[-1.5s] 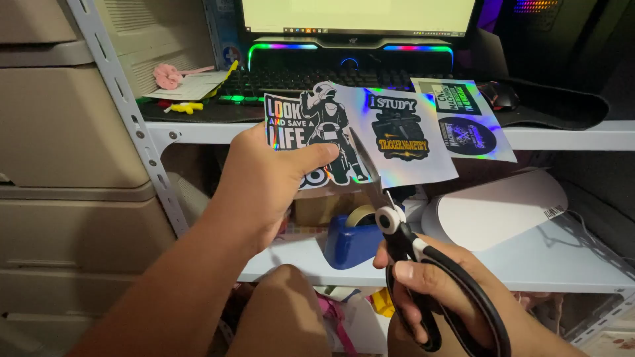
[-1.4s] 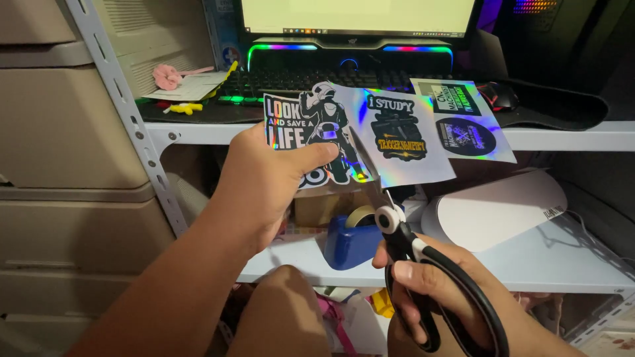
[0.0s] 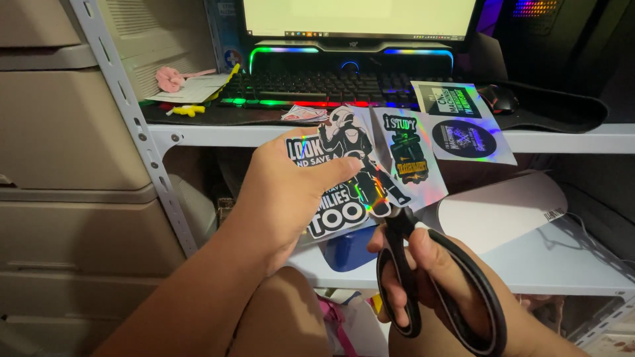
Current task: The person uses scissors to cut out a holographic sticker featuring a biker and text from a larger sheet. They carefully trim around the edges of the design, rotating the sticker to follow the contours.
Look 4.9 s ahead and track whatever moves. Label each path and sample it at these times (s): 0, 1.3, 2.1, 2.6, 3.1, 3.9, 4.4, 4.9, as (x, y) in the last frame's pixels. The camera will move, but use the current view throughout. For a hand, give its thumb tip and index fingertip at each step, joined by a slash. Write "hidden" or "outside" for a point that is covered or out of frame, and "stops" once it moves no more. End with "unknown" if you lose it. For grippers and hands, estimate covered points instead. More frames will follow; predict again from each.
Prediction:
black and white scissors: (399, 221) (378, 173) (355, 139) (353, 142) (361, 142) (349, 142) (345, 143) (346, 136)
holographic biker sticker: (337, 177) (315, 151) (301, 130) (289, 131) (288, 133) (297, 137) (310, 146) (297, 124)
holographic 'I Study' sticker sheet piece: (408, 155) (410, 125) (382, 112) (385, 118) (386, 121) (361, 127) (362, 121) (362, 118)
left hand: (358, 161)/(342, 141) (338, 142)/(335, 136) (316, 123)/(281, 110) (305, 127)/(290, 117) (305, 130)/(261, 101) (315, 136)/(313, 123) (325, 133)/(319, 122) (307, 110)/(311, 94)
right hand: (420, 231)/(368, 249) (402, 172)/(356, 209) (381, 138)/(338, 180) (383, 139)/(344, 184) (398, 138)/(352, 179) (379, 139)/(353, 192) (368, 131)/(317, 170) (376, 132)/(326, 173)

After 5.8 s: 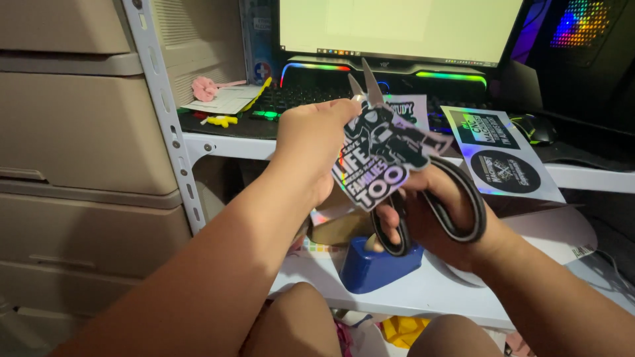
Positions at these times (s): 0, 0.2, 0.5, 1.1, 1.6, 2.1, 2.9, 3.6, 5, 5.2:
black and white scissors: (395, 157) (396, 144) (394, 142) (376, 69) (375, 91) (436, 99) (485, 138) (471, 138) (472, 187) (472, 189)
holographic biker sticker: (373, 154) (381, 138) (381, 130) (339, 78) (313, 88) (377, 116) (405, 179) (402, 161) (388, 60) (383, 62)
holographic 'I Study' sticker sheet piece: (403, 118) (408, 103) (427, 115) (387, 54) hidden hidden (413, 109) (413, 109) hidden hidden
left hand: (357, 104)/(352, 109) (361, 93)/(358, 102) (360, 96)/(357, 101) (337, 78)/(327, 77) (311, 84)/(309, 81) (370, 100)/(365, 120) (373, 151)/(365, 139) (415, 174)/(411, 180) (408, 59)/(430, 127) (405, 61)/(407, 116)
right hand: (398, 178)/(386, 202) (388, 163)/(383, 194) (386, 154)/(399, 183) (372, 81)/(362, 95) (378, 61)/(373, 114) (406, 137)/(425, 136) (455, 191)/(451, 158) (435, 184)/(459, 187) (545, 217)/(410, 181) (539, 208)/(410, 217)

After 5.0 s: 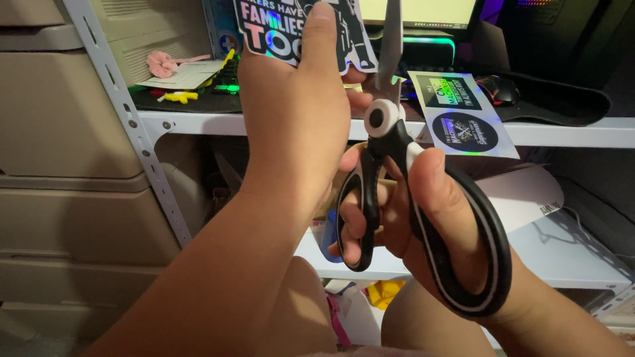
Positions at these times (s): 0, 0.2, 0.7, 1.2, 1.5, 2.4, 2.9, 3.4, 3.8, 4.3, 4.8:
holographic biker sticker: (301, 12) (299, 15) (300, 13) (306, 3) (313, 2) (333, 4) (318, 1) (296, 7) (298, 6) (302, 6) (310, 13)
left hand: (318, 10)/(354, 83) (317, 12)/(335, 74) (318, 8)/(324, 72) outside/(309, 65) (325, 16)/(323, 61) (345, 10)/(322, 62) (336, 10)/(284, 69) (330, 26)/(314, 94) (330, 27)/(311, 96) (329, 28)/(285, 94) (340, 36)/(306, 114)
right hand: (438, 159)/(341, 140) (437, 151)/(337, 174) (430, 156)/(337, 180) (421, 159)/(340, 181) (426, 159)/(342, 175) (460, 159)/(345, 177) (454, 156)/(339, 175) (445, 153)/(334, 175) (434, 150)/(336, 172) (423, 149)/(335, 173) (447, 137)/(339, 167)

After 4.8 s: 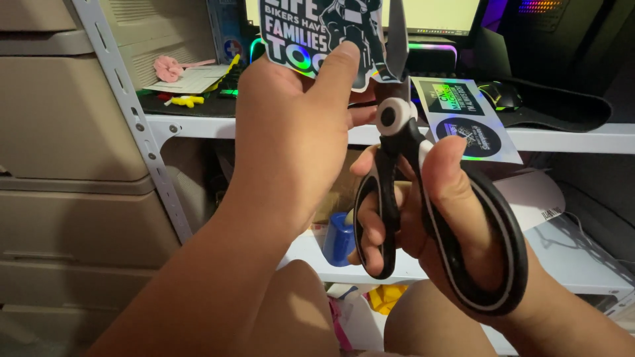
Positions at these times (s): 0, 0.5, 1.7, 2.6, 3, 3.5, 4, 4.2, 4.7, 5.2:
black and white scissors: (398, 136) (392, 141) (389, 139) (387, 144) (387, 144) (388, 146) (390, 145) (391, 144) (394, 142) (397, 141)
holographic biker sticker: (322, 23) (311, 22) (313, 34) (307, 31) (309, 33) (312, 27) (314, 29) (315, 26) (323, 22) (319, 30)
left hand: (351, 45)/(317, 120) (339, 34)/(328, 88) (341, 54)/(329, 77) (330, 61)/(317, 80) (328, 61)/(296, 82) (332, 58)/(275, 98) (334, 59)/(271, 104) (331, 51)/(271, 97) (336, 46)/(264, 90) (340, 62)/(304, 90)
right hand: (456, 144)/(348, 172) (452, 154)/(343, 181) (437, 151)/(340, 181) (433, 153)/(343, 186) (438, 154)/(345, 187) (445, 158)/(343, 190) (448, 156)/(344, 188) (448, 160)/(346, 188) (455, 157)/(350, 187) (458, 155)/(349, 185)

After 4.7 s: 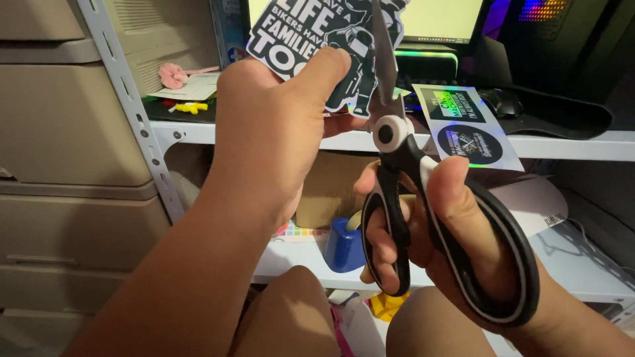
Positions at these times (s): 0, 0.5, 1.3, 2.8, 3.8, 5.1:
black and white scissors: (397, 151) (400, 150) (398, 151) (419, 148) (412, 154) (414, 154)
holographic biker sticker: (327, 34) (323, 42) (324, 49) (366, 90) (344, 74) (358, 66)
left hand: (340, 57)/(269, 99) (344, 73)/(308, 99) (344, 78)/(320, 99) (367, 99)/(341, 48) (356, 96)/(327, 39) (348, 90)/(332, 36)
right hand: (457, 166)/(353, 195) (460, 164)/(352, 192) (455, 163)/(351, 190) (467, 151)/(371, 181) (469, 164)/(361, 193) (477, 166)/(364, 190)

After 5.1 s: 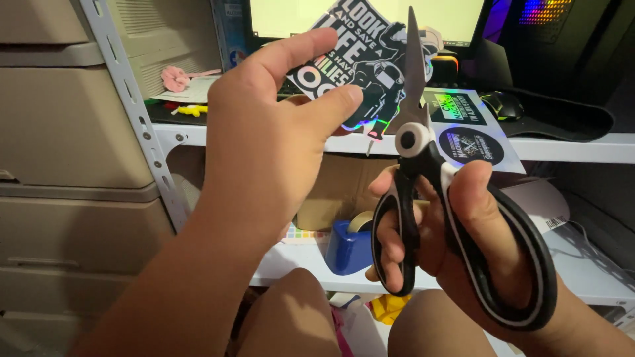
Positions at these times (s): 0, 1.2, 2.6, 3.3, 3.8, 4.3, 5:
black and white scissors: (417, 157) (433, 161) (432, 159) (428, 157) (425, 159) stops
holographic biker sticker: (360, 69) (364, 98) (413, 124) (411, 127) (393, 129) (375, 124) (373, 124)
left hand: (351, 92)/(335, 39) (333, 112)/(355, 74) (385, 122)/(389, 105) (389, 126)/(385, 94) (366, 122)/(370, 87) (352, 115)/(357, 85) (350, 116)/(358, 81)
right hand: (481, 168)/(366, 193) (457, 208)/(381, 194) (434, 201)/(381, 200) (422, 200)/(407, 254) (419, 207)/(414, 262) (427, 212)/(380, 208) (423, 205)/(395, 225)

